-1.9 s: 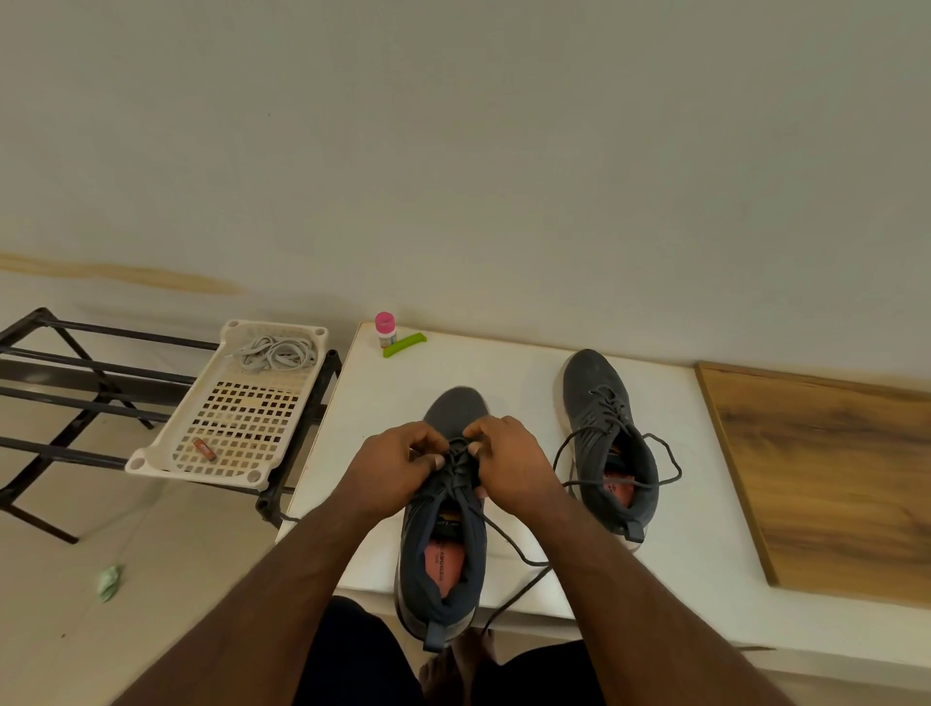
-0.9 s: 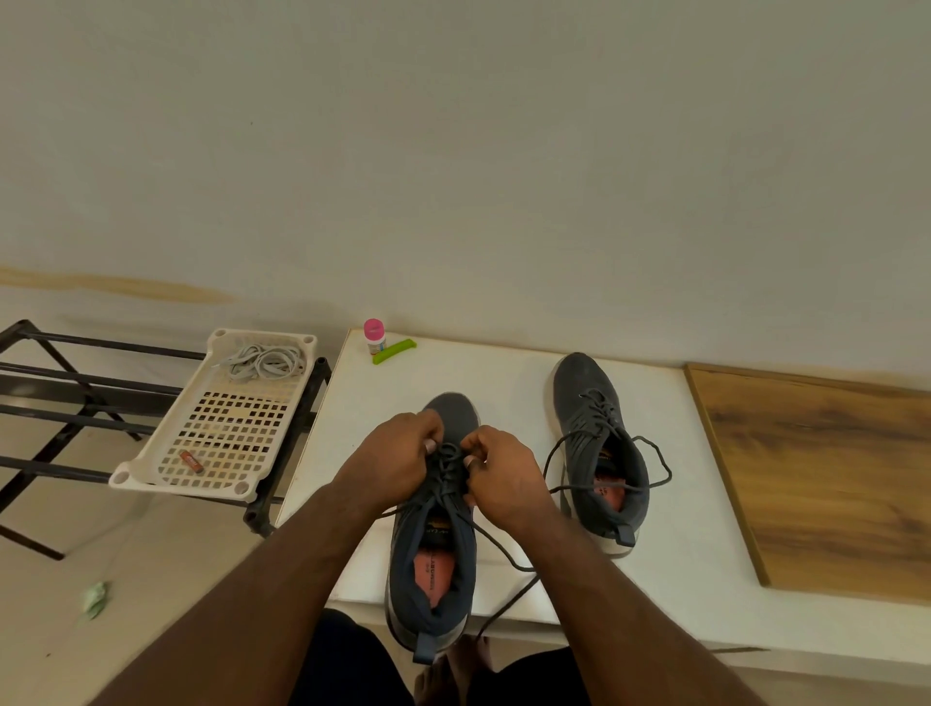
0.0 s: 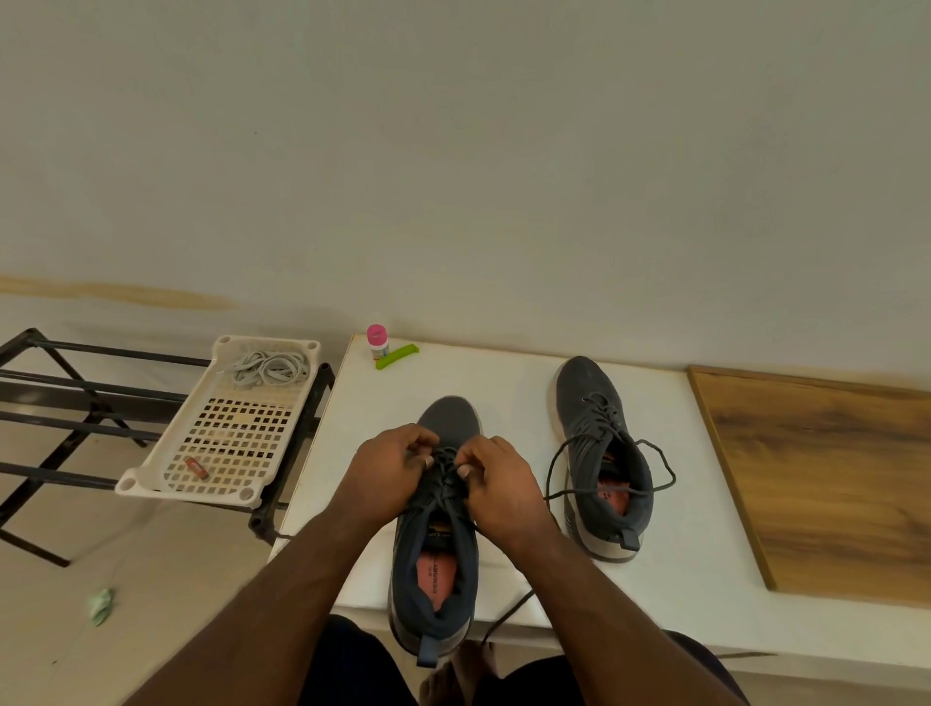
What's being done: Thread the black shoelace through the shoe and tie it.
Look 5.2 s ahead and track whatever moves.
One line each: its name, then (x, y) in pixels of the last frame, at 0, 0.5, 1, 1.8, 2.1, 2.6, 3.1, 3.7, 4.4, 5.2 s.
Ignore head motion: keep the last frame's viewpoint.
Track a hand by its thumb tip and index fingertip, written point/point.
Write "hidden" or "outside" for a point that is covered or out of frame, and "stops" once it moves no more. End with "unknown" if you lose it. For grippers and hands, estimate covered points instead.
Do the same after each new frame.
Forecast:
dark gray sneaker: (436, 527) (436, 528) (438, 528) (436, 530) (435, 530) (430, 558) stops
black shoelace: (444, 472) (447, 475) (446, 474) (441, 481) (441, 479) (439, 482) (437, 487) (477, 462) (441, 342) (455, 321)
left hand: (425, 455)/(437, 440) (428, 475)/(441, 475) (425, 472)/(436, 474) (420, 467)/(429, 469) (422, 473)/(433, 472) (411, 485)/(424, 481) (378, 486)/(383, 497) (347, 359)/(381, 368) (434, 238)/(454, 244) (453, 238)/(477, 234)
right hand: (469, 467)/(460, 469) (470, 470)/(458, 465) (472, 473)/(458, 464) (458, 494)/(452, 489) (460, 490)/(454, 492) (461, 488)/(460, 489) (480, 514)/(481, 519) (523, 370)/(487, 364) (467, 283)/(466, 265) (472, 270)/(465, 237)

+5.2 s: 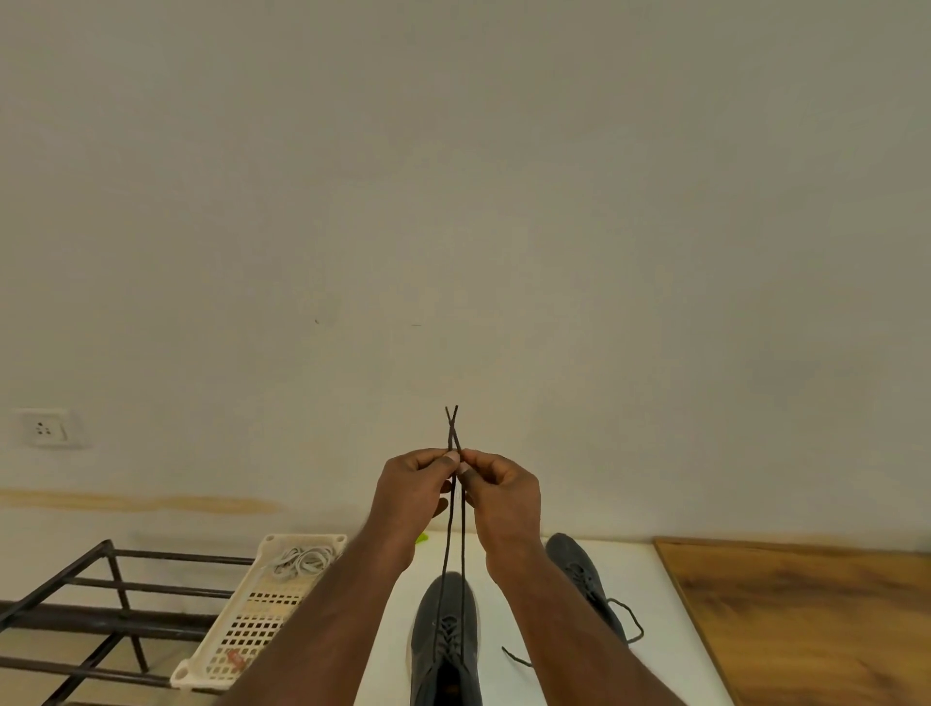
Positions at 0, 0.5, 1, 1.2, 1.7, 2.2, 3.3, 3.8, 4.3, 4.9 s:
black shoelace: (455, 495) (464, 492) (461, 492) (458, 495) (470, 521) (453, 536) (460, 565) (471, 579) (452, 641) (463, 646)
left hand: (452, 453)/(463, 450) (466, 445)/(472, 441) (464, 447)/(477, 444) (463, 445)/(473, 445) (482, 457)/(496, 461) (475, 470)/(489, 481) (471, 568)/(476, 563) (459, 569)/(467, 575) (460, 638)/(466, 636) (449, 634)/(454, 624)
right hand: (463, 468)/(458, 452) (479, 466)/(483, 452) (472, 462)/(468, 451) (485, 438)/(480, 426) (486, 430)/(480, 425) (506, 461)/(484, 465) (482, 539)/(475, 534) (474, 568)/(464, 589) (456, 607)/(454, 613) (455, 626)/(456, 648)

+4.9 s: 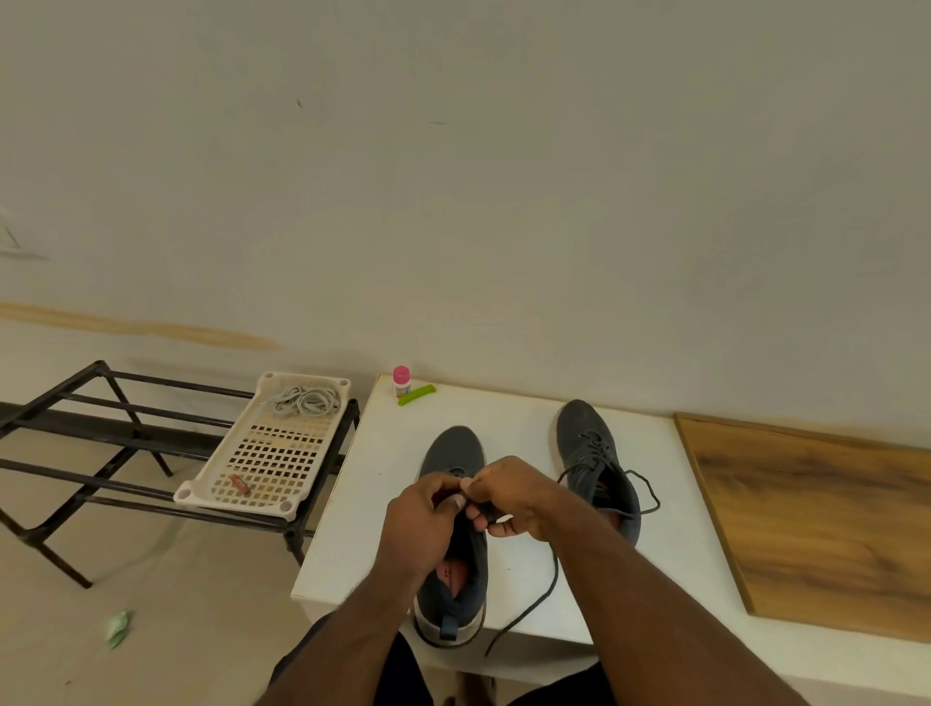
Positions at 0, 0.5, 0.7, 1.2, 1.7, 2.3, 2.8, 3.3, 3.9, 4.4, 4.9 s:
dark gray sneaker: (455, 542) (455, 542) (455, 538) (449, 535) (452, 530) (457, 510) (471, 516) stops
dark gray sneaker: (596, 473) (596, 473) (596, 473) (596, 473) (596, 473) (596, 473) (604, 484) (586, 489) (581, 529) stops
black shoelace: (470, 501) (461, 499) (453, 513) (448, 510) (455, 492) (467, 472) stops
black shoelace: (594, 454) (594, 454) (594, 454) (594, 454) (594, 454) (594, 454) (595, 461) (580, 470) (577, 482) (609, 422) (627, 360)
left hand: (457, 492)/(463, 483) (456, 506)/(468, 502) (452, 534)/(441, 499) (440, 524)/(436, 513) (439, 535)/(444, 522) (443, 514)/(443, 494) (568, 477)/(564, 453) (547, 497)/(548, 496) (542, 439)/(553, 436) (586, 364)/(602, 360) (641, 290)/(656, 311)
right hand: (464, 485)/(464, 506) (471, 500)/(458, 493) (467, 520)/(458, 515) (441, 549)/(438, 523) (456, 510)/(470, 487) (461, 512)/(470, 484) (610, 497)/(655, 488) (580, 534)/(598, 505) (609, 454)/(605, 435) (644, 342)/(628, 347) (628, 311)/(639, 308)

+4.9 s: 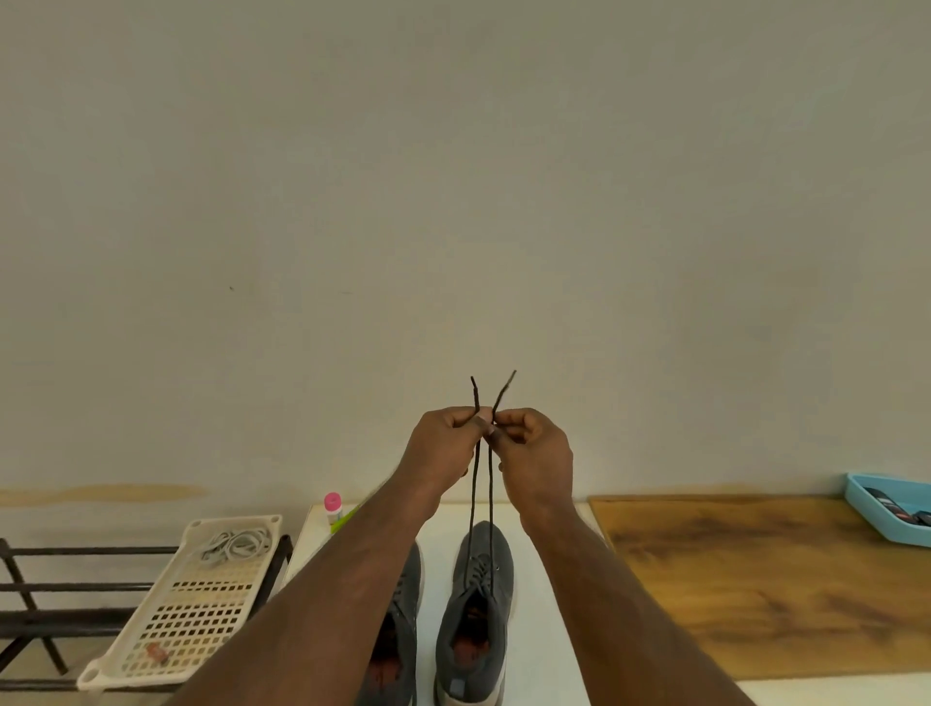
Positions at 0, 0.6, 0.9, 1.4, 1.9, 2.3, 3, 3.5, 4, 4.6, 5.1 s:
black shoelace: (484, 459) (491, 451) (492, 447) (481, 464) (487, 480) (498, 512) (491, 521) (484, 570) (488, 571) (487, 564) (476, 578)
left hand: (487, 405)/(501, 419) (495, 399)/(512, 401) (497, 400)/(514, 411) (498, 418)/(507, 438) (504, 461)/(506, 478) (494, 520)/(506, 523) (496, 568)/(501, 569) (476, 580)/(492, 565) (478, 586)/(489, 577) (480, 589)/(489, 585) (470, 622)/(465, 604)
right hand: (485, 421)/(493, 417) (504, 419)/(497, 408) (500, 379)/(501, 362) (517, 421)/(486, 413) (508, 413)/(491, 424) (512, 511)/(517, 523) (500, 499)/(486, 499) (497, 579)/(500, 595) (491, 571)/(478, 590) (495, 575)/(480, 583) (488, 628)/(481, 616)

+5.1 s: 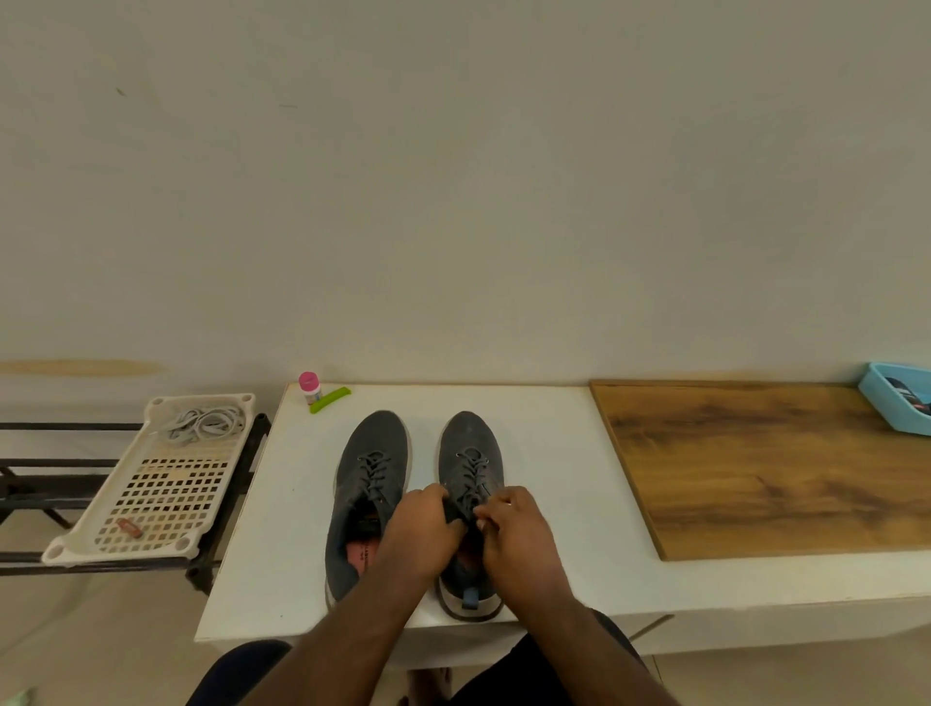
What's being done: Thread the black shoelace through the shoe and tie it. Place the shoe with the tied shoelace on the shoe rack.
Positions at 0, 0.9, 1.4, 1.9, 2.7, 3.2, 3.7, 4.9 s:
dark gray sneaker: (367, 498) (367, 498) (367, 498) (367, 509) (250, 482) (22, 454) outside outside
dark gray sneaker: (470, 509) (468, 503) (469, 508) (445, 499) (364, 475) (149, 444) (22, 448) (43, 470)
black shoelace: (372, 475) (372, 475) (372, 475) (372, 475) (292, 439) (73, 412) outside outside
black shoelace: (468, 483) (463, 467) (451, 467) (451, 467) (334, 449) (55, 424) outside hidden
left hand: (459, 510)/(455, 492) (461, 506)/(456, 496) (430, 489)/(436, 476) (376, 551)/(351, 511) (262, 521)/(253, 493) (1, 508)/outside outside (87, 434)/(57, 395)
right hand: (479, 518)/(472, 505) (475, 509)/(483, 475) (480, 507)/(496, 485) (447, 530)/(473, 495) (360, 521)/(345, 534) (43, 560)/(90, 530) outside (114, 455)/(139, 398)

